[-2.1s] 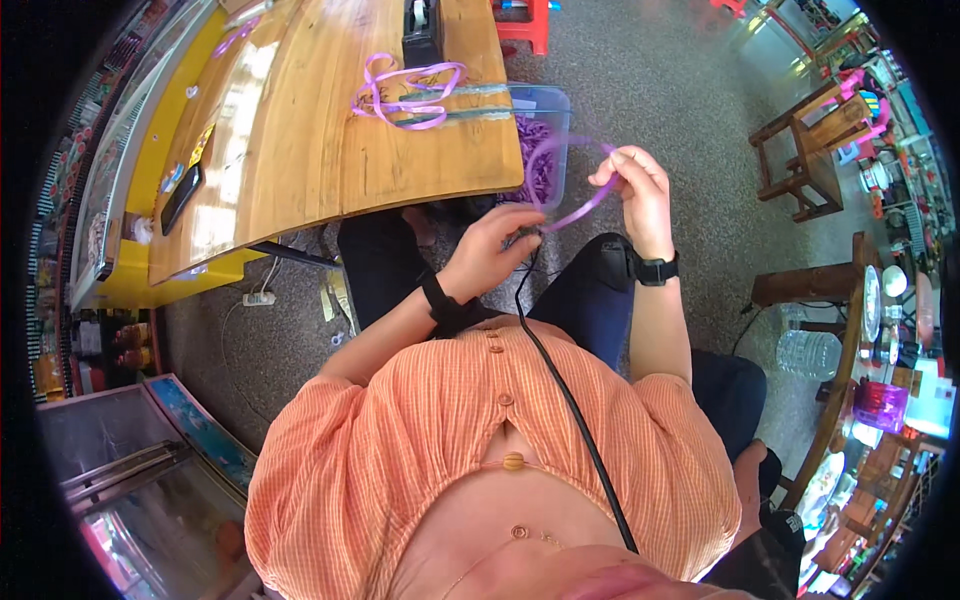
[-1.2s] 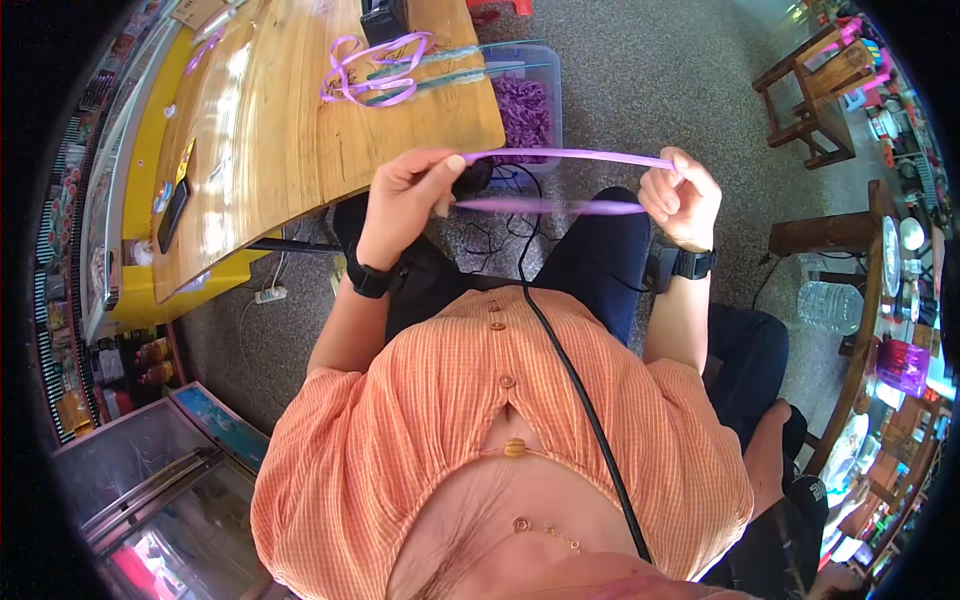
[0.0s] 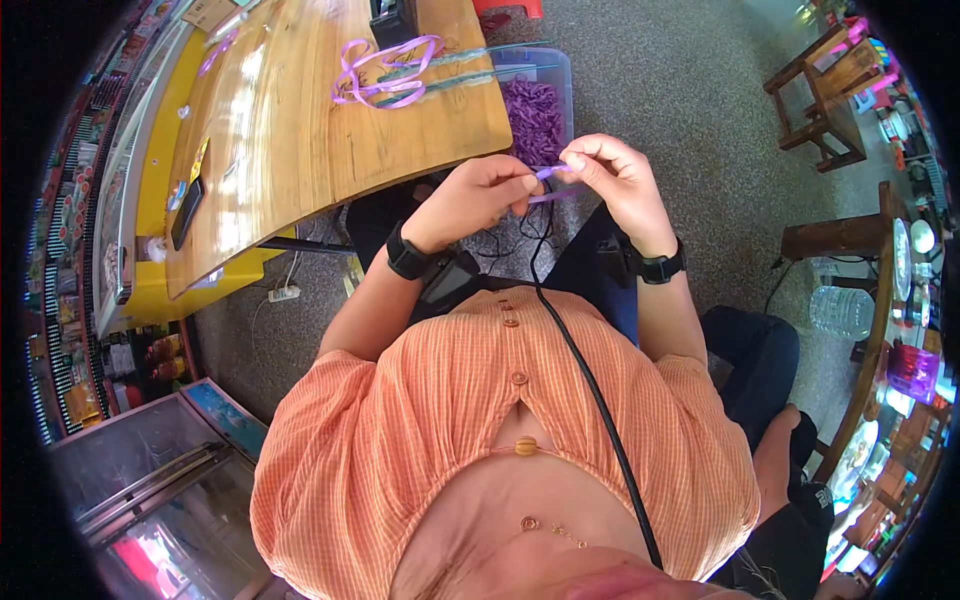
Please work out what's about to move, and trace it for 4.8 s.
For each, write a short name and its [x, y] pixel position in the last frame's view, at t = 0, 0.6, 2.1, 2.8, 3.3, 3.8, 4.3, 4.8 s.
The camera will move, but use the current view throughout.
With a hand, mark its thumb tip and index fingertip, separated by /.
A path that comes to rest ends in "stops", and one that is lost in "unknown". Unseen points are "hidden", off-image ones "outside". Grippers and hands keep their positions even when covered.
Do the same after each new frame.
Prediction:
purple ribbon: [552, 180] [536, 186] [580, 260] [493, 245] [520, 255] [526, 316] [593, 277] [583, 310]
left hand: [534, 176]/[541, 187] [523, 171]/[529, 192] [564, 223]/[589, 251] [195, 222]/[208, 236] [204, 220]/[215, 230] [386, 206]/[407, 191] [580, 267]/[586, 260] [584, 273]/[583, 261]
right hand: [570, 161]/[560, 155] [557, 168]/[548, 166] [589, 246]/[559, 246] [719, 282]/[702, 290] [767, 273]/[746, 285] [697, 265]/[694, 242] [612, 267]/[604, 245] [609, 273]/[607, 257]

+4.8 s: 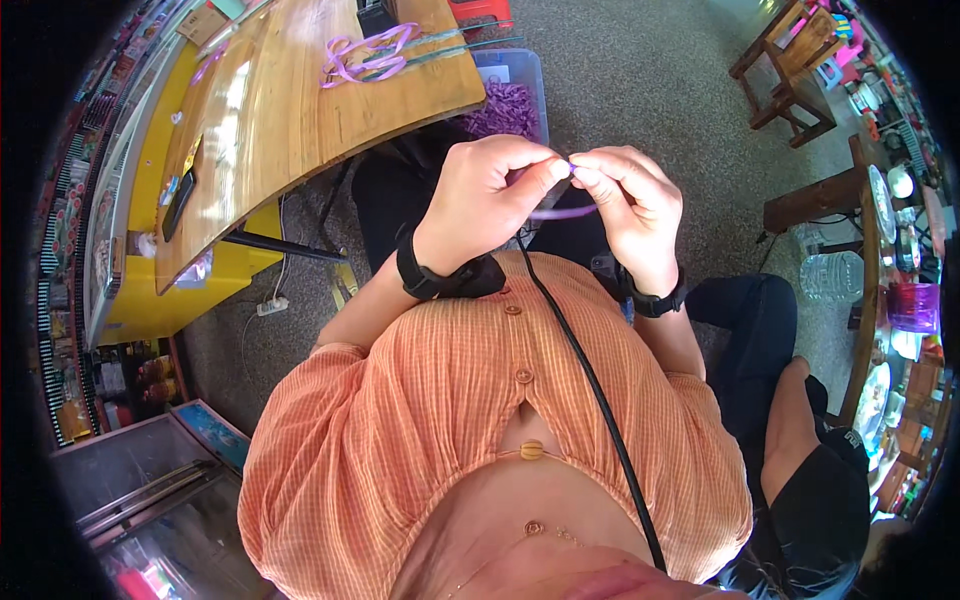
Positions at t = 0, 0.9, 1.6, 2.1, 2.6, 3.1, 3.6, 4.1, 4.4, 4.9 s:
purple ribbon: [564, 211] [517, 176] [539, 56] [503, 44] [487, 52] [489, 52] [487, 55] [490, 62] [498, 71] [491, 65]
left hand: [559, 171]/[557, 164] [519, 141]/[523, 153] [531, 155]/[539, 134] [480, 49]/[488, 39] [480, 39]/[484, 24] [476, 28]/[477, 31] [482, 29]/[484, 27] [485, 27]/[479, 27] [487, 36]/[484, 37] [517, 109]/[519, 105]
right hand: [584, 173]/[579, 157] [545, 162]/[547, 134] [539, 34]/[528, 25] [501, 38]/[486, 32] [490, 90]/[483, 89] [487, 68]/[484, 71] [484, 90]/[476, 91] [488, 88]/[483, 94] [500, 107]/[499, 110] [511, 138]/[504, 147]

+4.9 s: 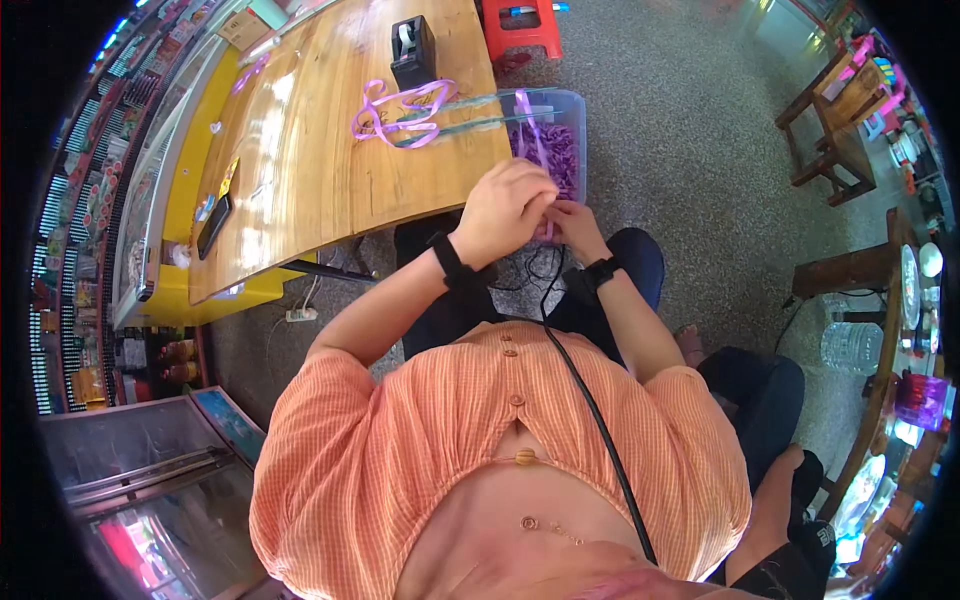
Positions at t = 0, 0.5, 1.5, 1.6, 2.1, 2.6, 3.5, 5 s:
purple ribbon: [533, 135] [542, 149] [534, 151] [544, 158] [541, 167] [539, 162] [545, 182] [529, 118]
left hand: [552, 202]/[554, 197] [532, 150]/[542, 155] [532, 226]/[537, 227] [545, 252]/[547, 252] [540, 250]/[543, 249] [545, 227]/[541, 232] [558, 294]/[559, 281] [518, 94]/[516, 97]
right hand: [547, 206]/[540, 214] [554, 223]/[547, 227] [551, 182]/[544, 184] [551, 174]/[542, 172] [548, 232]/[543, 241] [555, 244]/[547, 255] [538, 152]/[535, 159] [531, 143]/[531, 153]

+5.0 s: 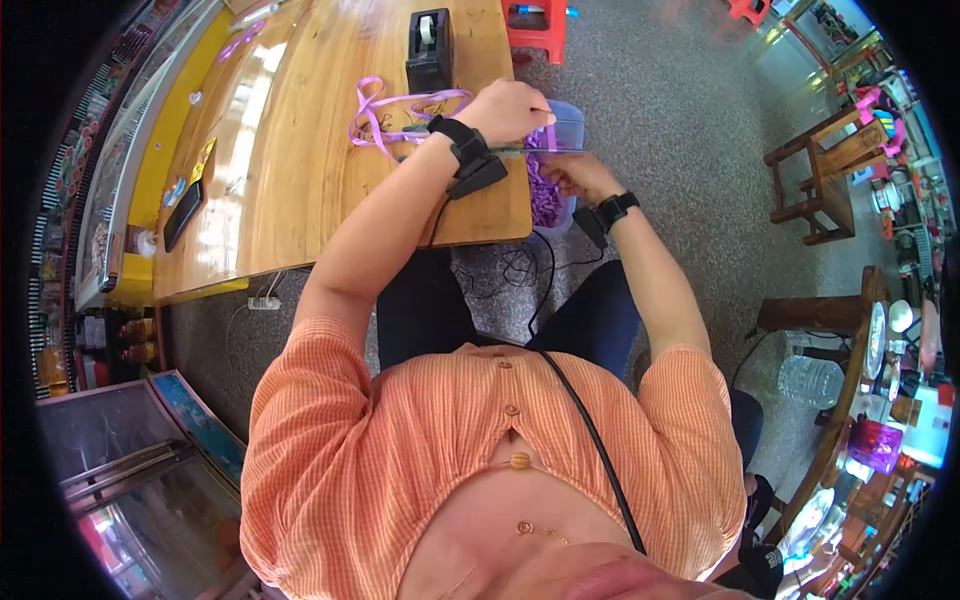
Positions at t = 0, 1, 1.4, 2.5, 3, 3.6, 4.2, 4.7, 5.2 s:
purple ribbon: [550, 139] [564, 170] [570, 171] [570, 133] [570, 137] [565, 137] [563, 137] [566, 135] [576, 138]
left hand: [550, 117]/[546, 117] [563, 116]/[560, 113] [565, 117]/[561, 114] [567, 109]/[565, 105] [569, 118]/[560, 116] [566, 118]/[559, 117] [562, 116]/[557, 117] [567, 142]/[563, 161] [580, 155]/[575, 168]
right hand: [544, 163]/[541, 172] [554, 238]/[558, 232] [567, 248]/[564, 233] [562, 103]/[558, 102] [572, 142]/[562, 127] [561, 150]/[543, 157] [567, 155]/[559, 156] [570, 157]/[562, 157] [471, 35]/[479, 43]

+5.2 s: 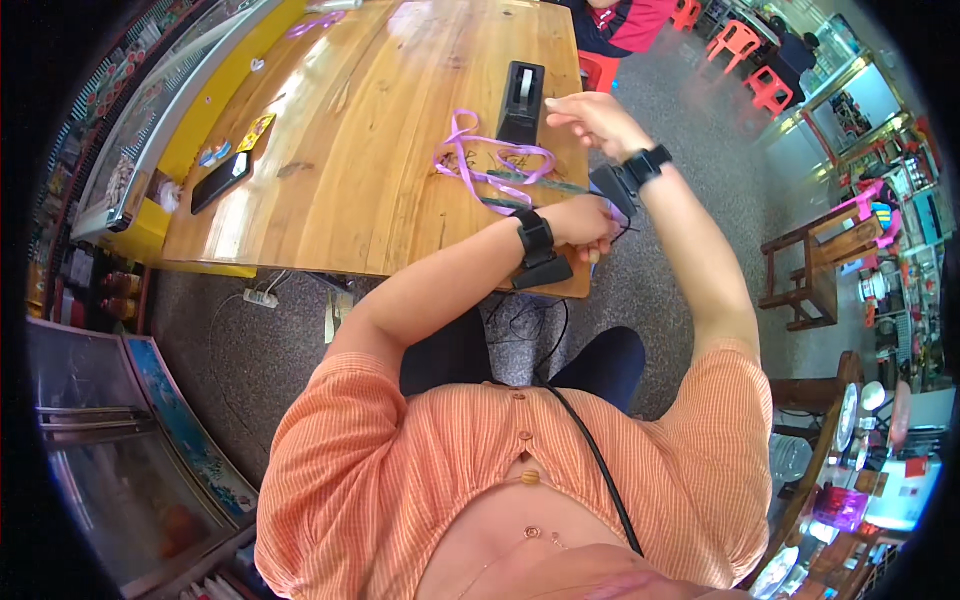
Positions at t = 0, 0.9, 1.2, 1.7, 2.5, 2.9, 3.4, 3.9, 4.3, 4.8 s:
left hand: [618, 231]/[610, 241] [624, 247]/[605, 252] [625, 251]/[604, 253] [621, 247]/[610, 248] [616, 246]/[605, 245] [618, 246]/[610, 239] [620, 243]/[608, 246] [613, 239]/[601, 243] [621, 242]/[611, 245] [603, 211]/[592, 220]
right hand: [551, 102]/[553, 111] [526, 125]/[531, 139] [529, 138]/[535, 150] [619, 199]/[619, 201] [618, 206]/[628, 197] [611, 209]/[602, 204] [648, 202]/[628, 200] [612, 215]/[591, 211] [596, 220]/[579, 212] [615, 203]/[602, 205]

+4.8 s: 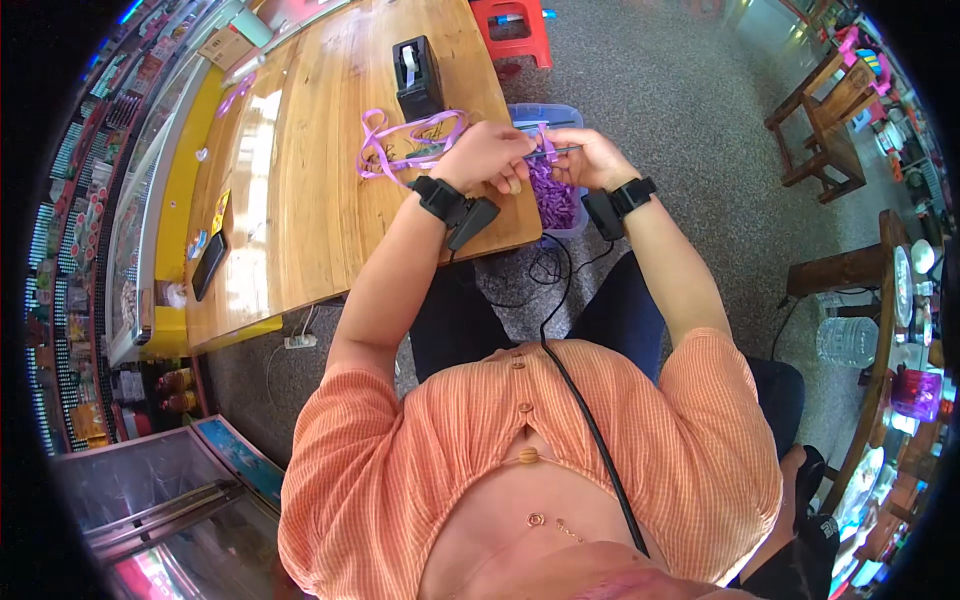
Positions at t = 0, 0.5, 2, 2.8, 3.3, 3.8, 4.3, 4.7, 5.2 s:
purple ribbon: [546, 144] [542, 140] [546, 143] [576, 139] hidden hidden hidden hidden hidden
purple ribbon: [381, 153] [381, 153] [381, 153] [381, 153] [393, 161] [386, 228] [527, 201] [586, 198] [593, 174]
left hand: [536, 143]/[533, 155] [528, 136]/[527, 146] [538, 119]/[529, 136] [414, 120]/[411, 124] [410, 187]/[403, 179] [443, 283]/[443, 277] [468, 240]/[471, 232] [570, 212]/[569, 207] [569, 186]/[563, 186]
right hand: [552, 129]/[541, 136] [547, 139]/[542, 145] [556, 122]/[537, 136] [588, 128]/[578, 131] [558, 132]/[554, 122] [453, 259]/[443, 237] [617, 204]/[616, 225] [599, 209]/[597, 208] [621, 172]/[610, 168]

